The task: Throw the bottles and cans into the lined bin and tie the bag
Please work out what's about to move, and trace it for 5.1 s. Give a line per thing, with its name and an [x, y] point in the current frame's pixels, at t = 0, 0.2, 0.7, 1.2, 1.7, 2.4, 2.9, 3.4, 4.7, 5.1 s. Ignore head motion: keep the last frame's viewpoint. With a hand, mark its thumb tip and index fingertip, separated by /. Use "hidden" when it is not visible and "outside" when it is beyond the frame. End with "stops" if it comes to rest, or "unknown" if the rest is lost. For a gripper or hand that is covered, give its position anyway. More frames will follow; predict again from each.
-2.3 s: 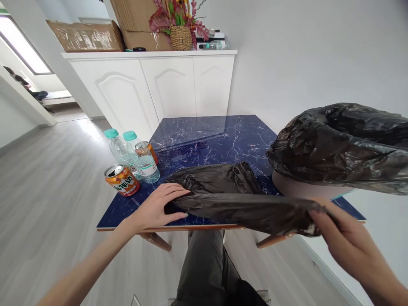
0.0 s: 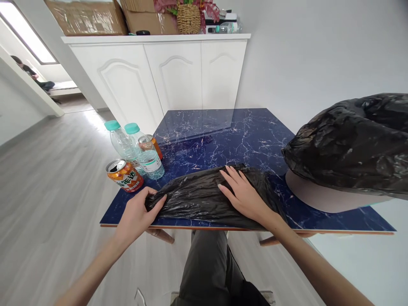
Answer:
loose black plastic bag: [214, 197] [211, 200] [215, 205] [245, 194] [244, 198] [238, 196] [247, 199] [238, 210] [244, 198] [241, 201]
left hand: [166, 196]/[157, 198] [160, 198]/[150, 198] [169, 197]/[158, 189] [228, 203]/[234, 190] [244, 210]/[246, 186] [231, 204]/[232, 184] [217, 197]/[224, 180] [216, 219]/[221, 205] [237, 182]/[243, 168] [222, 180]/[225, 168]
right hand: [220, 187]/[218, 171] [224, 182]/[214, 164] [197, 207]/[202, 174] [243, 190]/[262, 166] [239, 188]/[233, 170] [231, 191]/[230, 175] [231, 227]/[216, 205] [254, 219]/[248, 226] [236, 211]/[236, 186] [258, 197]/[255, 189]

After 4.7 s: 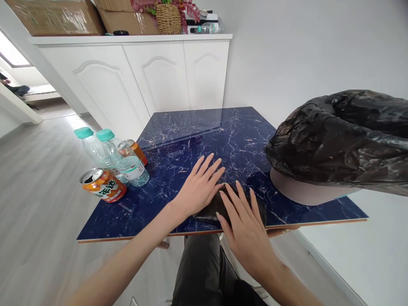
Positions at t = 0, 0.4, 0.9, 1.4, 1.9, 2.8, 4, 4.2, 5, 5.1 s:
loose black plastic bag: [226, 202] [223, 207] [233, 203] [236, 204] [234, 203] [225, 173] [253, 145] stops
left hand: [221, 186]/[227, 170] [204, 186]/[206, 173] [233, 220]/[237, 196] [225, 215]/[241, 198] [217, 212]/[224, 194] [198, 197]/[198, 188] [198, 201]/[201, 195] [199, 201]/[202, 197] [199, 197]/[203, 194] [199, 197]/[203, 194]
right hand: [221, 215]/[218, 190] [241, 200]/[239, 192] [252, 193]/[250, 186] [221, 214]/[224, 189] [221, 214]/[226, 189] [214, 194]/[222, 176] [240, 152]/[251, 147] [237, 160]/[246, 151] [235, 185]/[238, 172] [234, 186]/[237, 173]

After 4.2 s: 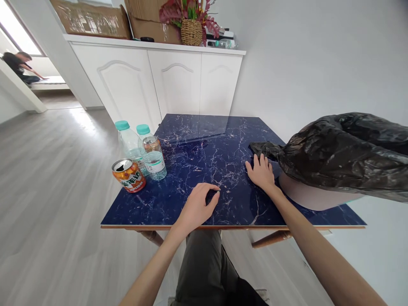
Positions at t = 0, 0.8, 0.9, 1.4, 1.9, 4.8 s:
left hand: [219, 194]/[220, 191] [219, 191]/[220, 189] [218, 190]/[220, 189] [218, 188]/[219, 188] [219, 188]/[220, 187] [217, 182]/[216, 182]
right hand: [248, 162]/[256, 156] [247, 185]/[249, 174] [247, 185]/[249, 174] [271, 200]/[262, 191] [382, 208]/[375, 187] [335, 181]/[319, 175]

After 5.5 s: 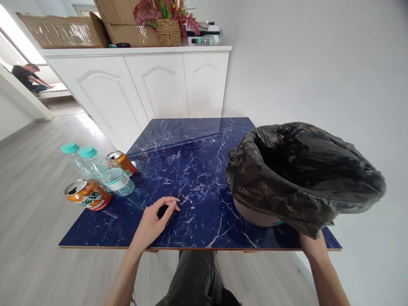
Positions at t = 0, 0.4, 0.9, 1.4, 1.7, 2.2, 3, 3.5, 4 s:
pink bin with black liner: [296, 177] [284, 176] [223, 177] [206, 183] stops
clear bottle with teal cap: [108, 173] [108, 173] [108, 173] [108, 173] [108, 173] [108, 173] [108, 173] [110, 175] [158, 145]
left hand: [175, 204]/[178, 204] [175, 204]/[178, 204] [173, 205]/[176, 205] [173, 205]/[177, 198] [173, 204]/[178, 198] [170, 205]/[174, 206] [93, 166]/[90, 154] [85, 155]/[67, 143] [134, 133]/[93, 94]
right hand: [295, 211]/[289, 198] [288, 210]/[277, 208] [242, 217]/[237, 206] [235, 222]/[229, 207] [236, 221]/[231, 205] [240, 216]/[234, 206] stops

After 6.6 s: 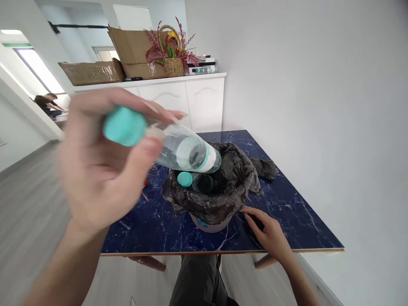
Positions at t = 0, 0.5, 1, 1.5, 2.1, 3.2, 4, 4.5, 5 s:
clear bottle with teal cap: [175, 146] [215, 179] [219, 187] [219, 187] [219, 187] [219, 187] [219, 187] [219, 187] hidden
orange soda can: [136, 178] [136, 178] [136, 178] [136, 178] [146, 170] [192, 176] stops
orange soda can with green lettering: [109, 210] [109, 210] [109, 210] [109, 210] [109, 210] [109, 210] [132, 150] [218, 166] [210, 173]
left hand: [164, 139]/[151, 111] [231, 197]/[241, 185] [170, 149]/[181, 145] [142, 169]/[135, 160] [145, 167]/[140, 156] [112, 185]/[100, 176] [109, 153]/[111, 125] [219, 171]/[224, 153] [142, 194]/[143, 187]

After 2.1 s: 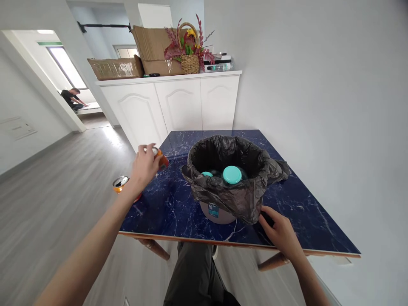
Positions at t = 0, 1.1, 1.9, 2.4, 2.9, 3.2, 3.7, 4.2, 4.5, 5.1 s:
orange soda can: [160, 158] [205, 164] stops
orange soda can with green lettering: [126, 187] [126, 187] [164, 128] [233, 155] [223, 162] stops
left hand: [160, 155]/[156, 145] [131, 168]/[121, 159] [145, 126]/[144, 105] [237, 155]/[241, 141] [156, 180]/[157, 174] [155, 199]/[154, 189] [156, 197]/[157, 186] stops

